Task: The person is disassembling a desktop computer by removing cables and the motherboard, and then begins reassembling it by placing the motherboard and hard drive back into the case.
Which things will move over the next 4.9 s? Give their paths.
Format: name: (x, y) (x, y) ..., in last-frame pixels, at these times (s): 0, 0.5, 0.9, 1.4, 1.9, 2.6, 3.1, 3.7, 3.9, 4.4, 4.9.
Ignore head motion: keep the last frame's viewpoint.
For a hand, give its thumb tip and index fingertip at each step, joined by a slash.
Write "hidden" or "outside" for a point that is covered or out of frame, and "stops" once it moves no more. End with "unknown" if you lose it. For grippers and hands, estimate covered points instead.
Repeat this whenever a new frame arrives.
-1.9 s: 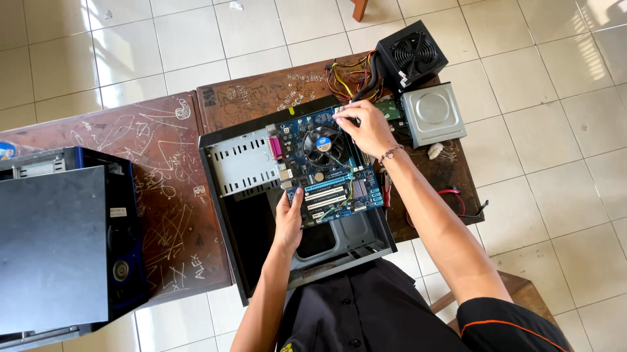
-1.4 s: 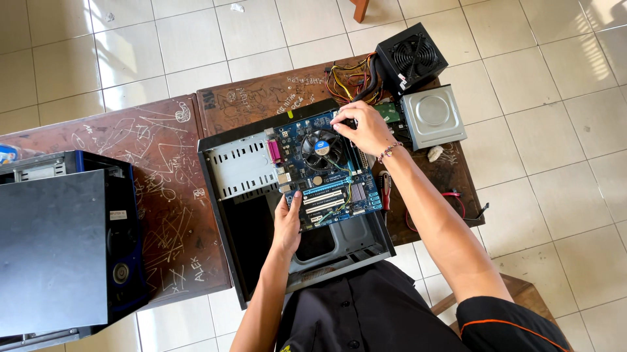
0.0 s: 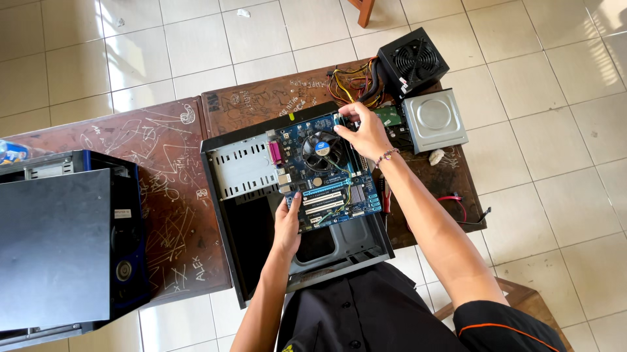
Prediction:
blue motherboard with CPU fan: (324, 171) (324, 172) (325, 172) (326, 174) (322, 174) (303, 143) (305, 131) (309, 136) stops
left hand: (298, 192)/(304, 193) (305, 215)/(311, 213) (307, 217)/(308, 209) (305, 219)/(305, 211) (284, 214)/(284, 199) (233, 160)/(240, 149) (242, 151)/(237, 129) (241, 142)/(234, 123) (240, 140)/(231, 120) (238, 135)/(232, 118) (234, 133)/(230, 120)
right hand: (337, 129)/(340, 112) (337, 116)/(342, 107) (337, 108)/(340, 102) (338, 112)/(340, 104) (349, 108)/(344, 112) (359, 115)/(355, 104) (369, 119)/(369, 107) (368, 137)/(371, 126) (370, 142)/(371, 132) stops

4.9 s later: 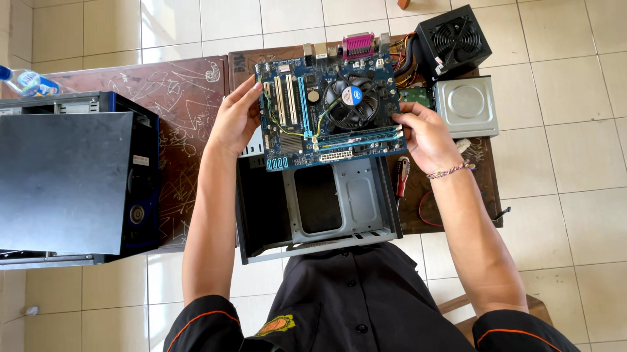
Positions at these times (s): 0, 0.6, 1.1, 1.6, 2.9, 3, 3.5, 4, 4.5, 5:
blue motherboard with CPU fan: (331, 105) (355, 100) (374, 134) (372, 137) (370, 89) (375, 88) (387, 95) (384, 95) (365, 106) (362, 113)
left hand: (257, 88)/(255, 77) (307, 139)/(301, 129) (289, 152)/(345, 148) (272, 98)/(308, 105) (268, 110)/(282, 102) (278, 114)/(291, 99) (309, 140)/(312, 131) (302, 130)/(306, 125) (315, 140)/(281, 101) (326, 151)/(299, 108)
right hand: (396, 118)/(395, 110) (431, 52)/(412, 54) (396, 77)/(392, 55) (391, 56)/(378, 53) (458, 38)/(420, 53) (453, 29)/(419, 48) (435, 30)/(412, 50) (438, 27)/(422, 46) (410, 72)/(447, 12) (399, 108)/(402, 61)

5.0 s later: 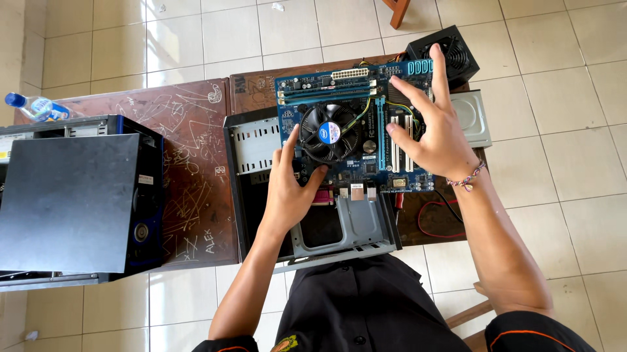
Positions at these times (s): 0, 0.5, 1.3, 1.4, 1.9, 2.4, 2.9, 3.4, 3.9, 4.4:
blue motherboard with CPU fan: (355, 129) (352, 130) (348, 128) (349, 128) (349, 129) (350, 127) (351, 126) (350, 126) (346, 136) (348, 155)
left hand: (322, 166)/(296, 126) (314, 164)/(289, 120) (309, 160)/(263, 115) (310, 160)/(263, 112) (316, 164)/(268, 114) (320, 168)/(269, 114) (310, 165)/(268, 116) (309, 164)/(266, 115) (308, 168)/(278, 119) (314, 177)/(288, 135)
right hand: (389, 123)/(390, 81) (378, 172)/(392, 88) (399, 121)/(434, 71) (388, 136)/(450, 65) (375, 159)/(414, 78) (377, 159)/(412, 76) (383, 162)/(415, 82) (383, 160)/(415, 81) (376, 164)/(380, 107) (374, 164)/(373, 124)

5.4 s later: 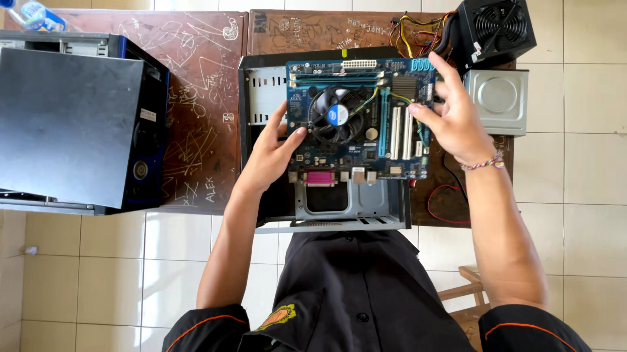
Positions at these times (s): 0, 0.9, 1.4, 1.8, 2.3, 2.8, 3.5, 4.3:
blue motherboard with CPU fan: (360, 121) (343, 148) (318, 173) (326, 167) (327, 172) (326, 168) (329, 176) (330, 181)
left hand: (302, 129)/(287, 101) (284, 153)/(276, 137) (264, 172)/(265, 164) (270, 164)/(277, 168) (280, 162)/(275, 165) (289, 154)/(276, 154) (287, 168)/(289, 166) (291, 174)/(291, 176)
right hand: (412, 106)/(429, 56) (405, 120)/(413, 83) (379, 144)/(377, 124) (376, 145)/(388, 117) (361, 156)/(390, 124) (357, 155)/(378, 118) (357, 164)/(379, 133) (359, 157)/(374, 150)

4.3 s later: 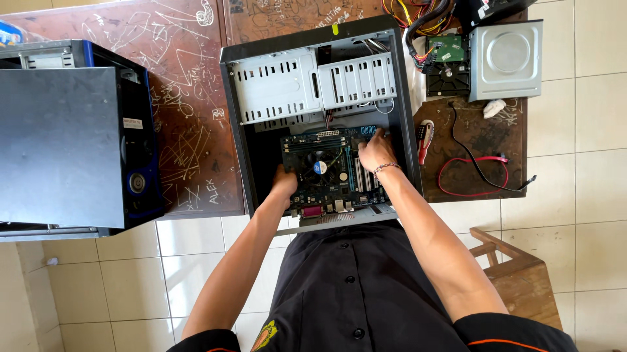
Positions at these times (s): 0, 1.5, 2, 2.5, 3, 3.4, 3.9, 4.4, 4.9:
thin bundle of case wires: (328, 118) (328, 115) (346, 114) (366, 108) (360, 110) (355, 112) (370, 106) stops
right hand: (362, 144)/(376, 133) (333, 118)/(333, 121) (351, 126)/(355, 118) (355, 103)/(360, 100) (351, 98)/(355, 97) (353, 129)/(364, 112) (357, 177)/(367, 161) (356, 168)/(369, 148) (356, 169)/(370, 145)

